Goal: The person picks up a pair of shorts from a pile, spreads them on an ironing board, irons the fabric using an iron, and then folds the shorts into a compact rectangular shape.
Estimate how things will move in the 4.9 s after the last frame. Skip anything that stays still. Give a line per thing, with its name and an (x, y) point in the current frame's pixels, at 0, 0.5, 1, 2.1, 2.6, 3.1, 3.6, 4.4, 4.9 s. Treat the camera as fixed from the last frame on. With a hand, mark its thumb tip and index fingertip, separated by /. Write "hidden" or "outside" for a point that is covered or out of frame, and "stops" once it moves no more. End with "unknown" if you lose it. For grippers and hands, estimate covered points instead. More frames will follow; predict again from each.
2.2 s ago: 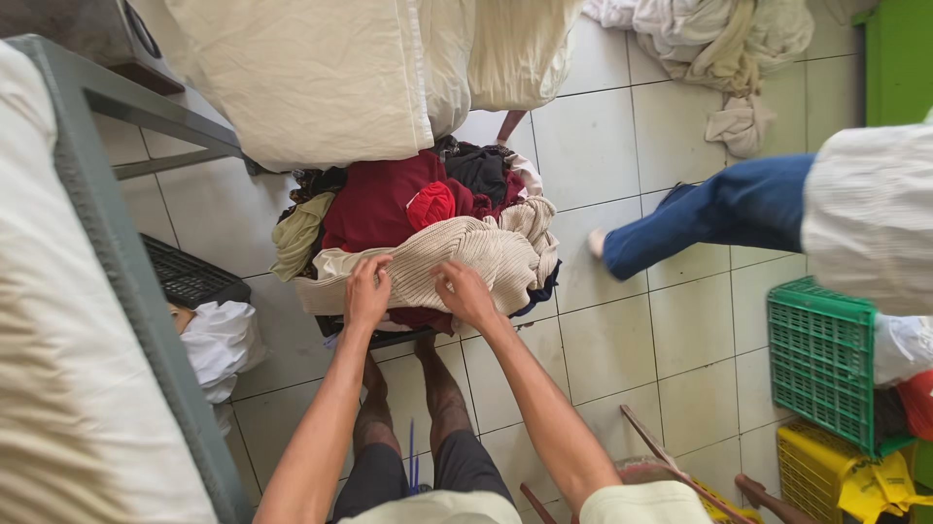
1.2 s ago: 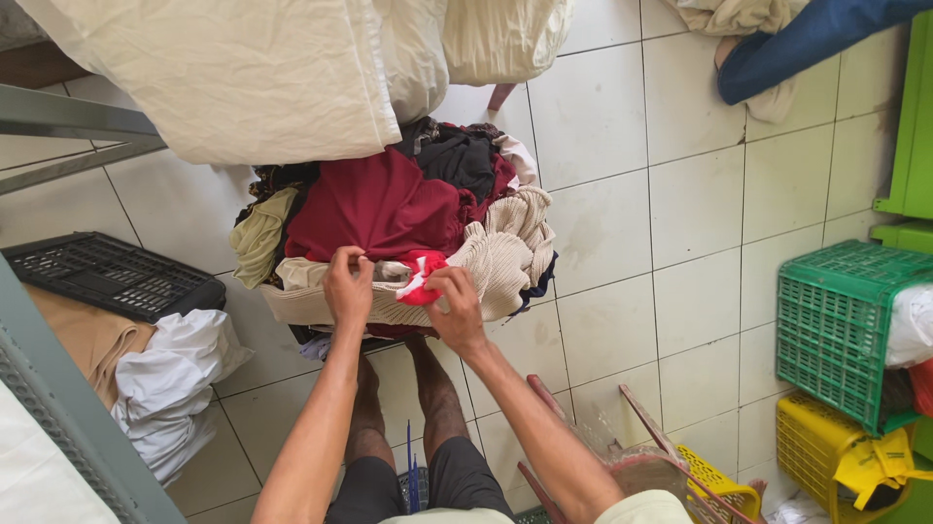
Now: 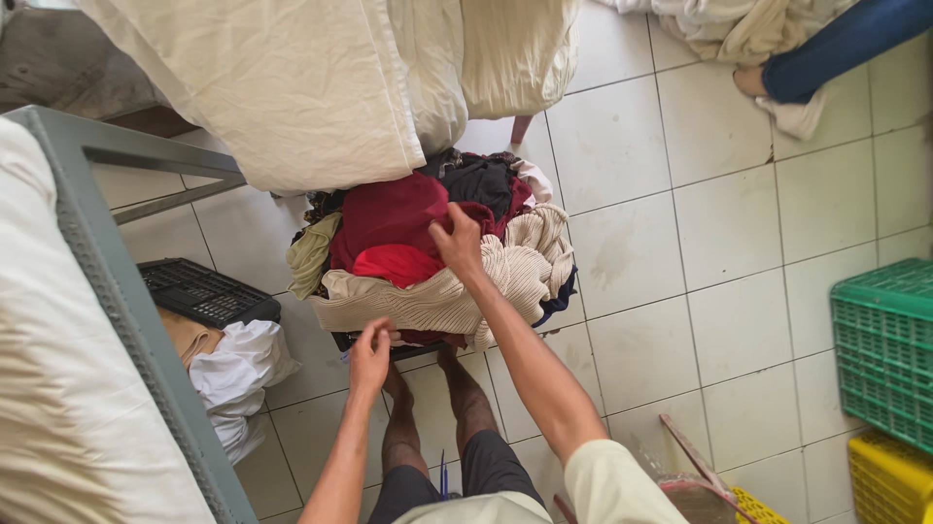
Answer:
maroon shorts: (397, 214) (379, 255) (227, 374) outside outside outside outside outside outside
left hand: (389, 336)/(396, 319) (356, 321)/(345, 287) outside outside outside unknown
right hand: (434, 225)/(439, 217) (432, 295)/(423, 276) (342, 348)/(320, 323) unknown

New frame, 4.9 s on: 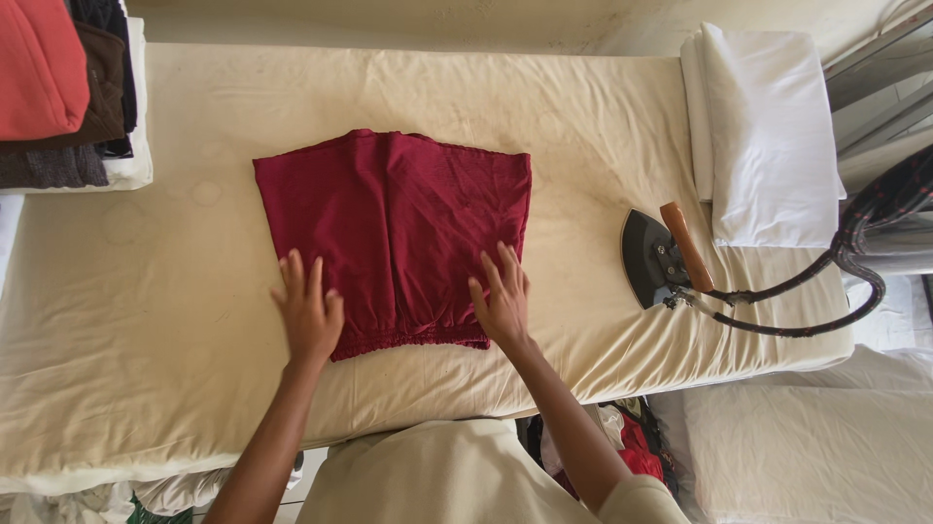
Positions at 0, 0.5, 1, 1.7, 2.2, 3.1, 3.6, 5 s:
maroon shorts: (397, 240) (396, 240) (402, 241) (399, 244) (407, 244) (395, 29) (405, 156) (394, 256)
left hand: (334, 301)/(328, 263) (344, 279)/(324, 248) (324, 285)/(303, 256) (457, 369)/(457, 342) (479, 344)/(492, 324) outside (272, 203)/(255, 186) (300, 221)/(285, 218)
right hand: (467, 283)/(477, 263) (464, 265)/(483, 236) (488, 270)/(515, 246) (507, 170)/(512, 144) (534, 148)/(533, 143) outside (587, 230)/(577, 237) (466, 194)/(475, 195)

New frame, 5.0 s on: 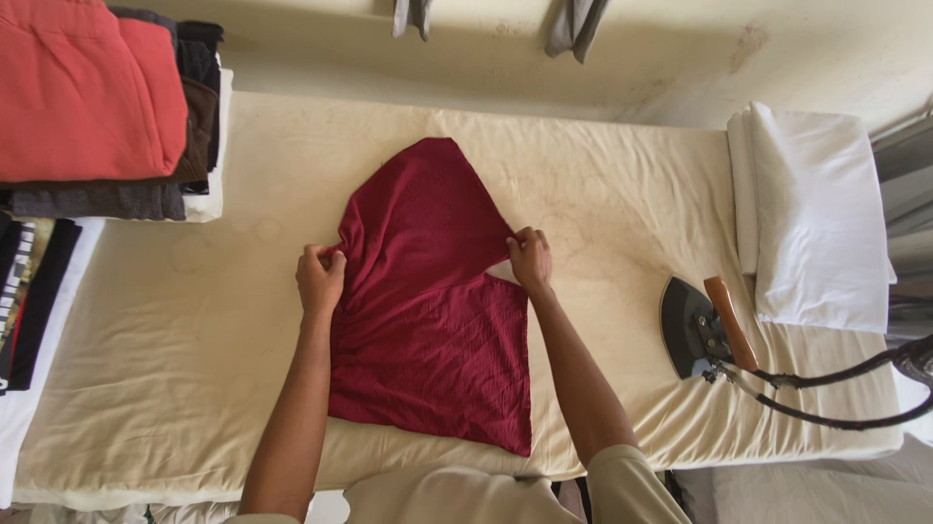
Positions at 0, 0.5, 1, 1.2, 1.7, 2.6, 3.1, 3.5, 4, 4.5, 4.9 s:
left hand: (344, 258)/(330, 254) (312, 240)/(305, 223) (307, 219)/(306, 202) (318, 202)/(318, 187) (350, 325)/(312, 302) (313, 347)/(307, 331) (347, 240)/(317, 221) (322, 220)/(310, 206) (354, 339)/(340, 306) (347, 374)/(326, 345) (403, 427)/(408, 419)
right hand: (504, 244)/(512, 245) (524, 249)/(532, 248) (492, 168)/(496, 168) (507, 155)/(513, 157) (497, 359)/(513, 348) (524, 291)/(537, 283) (439, 304)/(441, 276) (432, 326)/(435, 291) (421, 389)/(420, 348) (676, 298)/(715, 270) (474, 333)/(476, 304)

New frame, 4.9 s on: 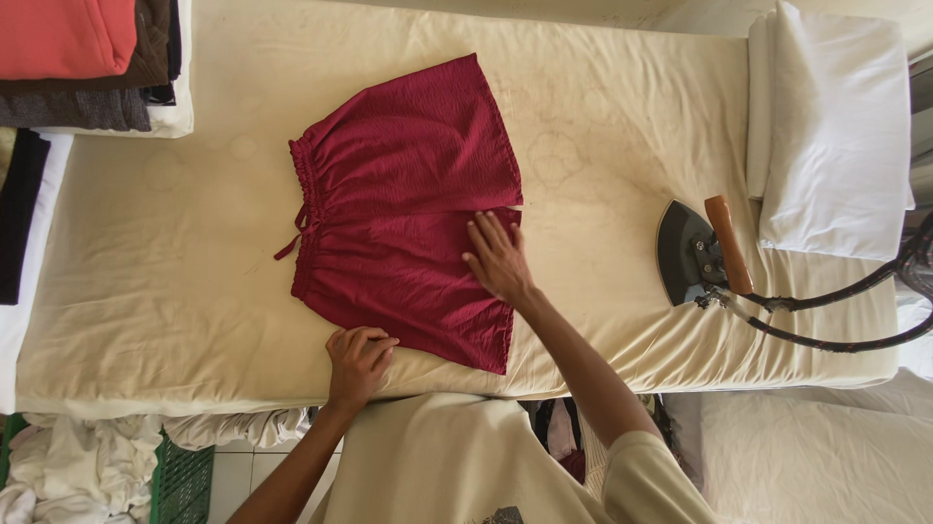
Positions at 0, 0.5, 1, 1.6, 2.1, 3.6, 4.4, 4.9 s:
black iron with wooden handle: (698, 253) (698, 253) (698, 253) (682, 250) (461, 255) (389, 203) (473, 145) (397, 159)
left hand: (392, 348)/(396, 340) (375, 338)/(382, 331) (324, 299)/(309, 270) (312, 287)/(299, 271) (300, 288)/(292, 284) (214, 162)/(212, 155) (300, 297)/(291, 295) (262, 177)/(252, 173)
right hand: (462, 256)/(465, 226) (457, 263)/(470, 230) (550, 243)/(570, 208) (705, 225)/(714, 211) (472, 240)/(462, 208) (392, 197)/(396, 175) (472, 128)/(482, 128) (392, 142)/(407, 139)

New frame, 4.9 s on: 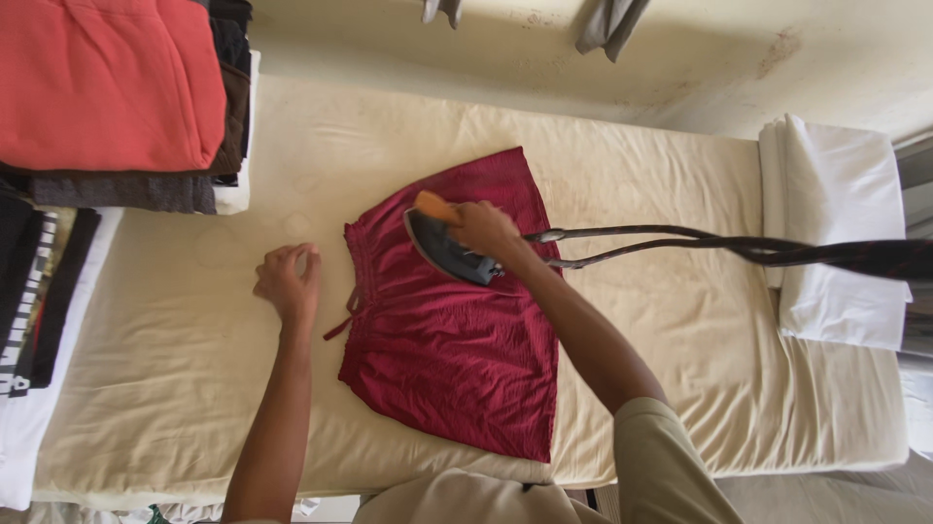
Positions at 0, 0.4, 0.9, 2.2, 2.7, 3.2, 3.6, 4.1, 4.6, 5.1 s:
black iron with wooden handle: (452, 243) (458, 209) (503, 219) (487, 337) (472, 388) (437, 396) (549, 378) (506, 349) (631, 316) (694, 301)
left hand: (315, 253)/(305, 248) (293, 251)/(294, 242) (305, 332)/(300, 330) (331, 379)/(327, 379) (324, 379)/(320, 382) (321, 380)/(318, 384) (324, 381)/(321, 384) (321, 382)/(320, 386) (320, 383)/(319, 383) (308, 286)/(309, 284)
right hand: (453, 231)/(463, 225) (458, 203)/(464, 199) (502, 210)/(519, 200) (494, 338)/(503, 332) (476, 403)/(481, 389) (442, 403)/(447, 396) (561, 396)/(561, 378) (526, 355)/(528, 344) (640, 307)/(659, 307) (704, 281)/(726, 275)

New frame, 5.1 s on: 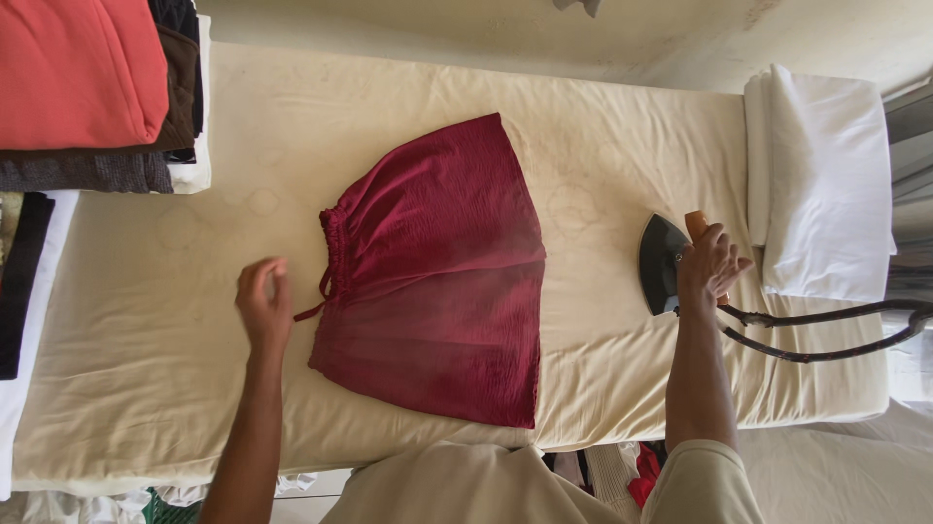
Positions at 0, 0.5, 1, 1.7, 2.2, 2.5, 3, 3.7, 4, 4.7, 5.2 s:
black iron with wooden handle: (676, 265) (671, 264) (495, 289) (327, 338) (324, 292) (322, 238) (317, 197) (617, 151) (686, 216) (702, 215) (702, 215)
left hand: (279, 267)/(279, 266) (312, 212)/(296, 206) (162, 482)/(139, 470) (553, 424)/(568, 397) (554, 424)/(570, 395) (553, 431)/(569, 396) (551, 430)/(570, 396) (418, 290)/(435, 283) (273, 213)/(280, 194) (332, 199)/(317, 186) (325, 197)/(319, 187)
right hand: (687, 244)/(709, 237) (675, 245)/(700, 244) (510, 274)/(510, 245) (327, 363)/(340, 342) (320, 298)/(330, 291) (321, 239)/(328, 233) (316, 180)/(322, 178) (626, 134)/(642, 138) (677, 211)/(744, 165) (620, 150)/(638, 134) (503, 127)/(502, 118)

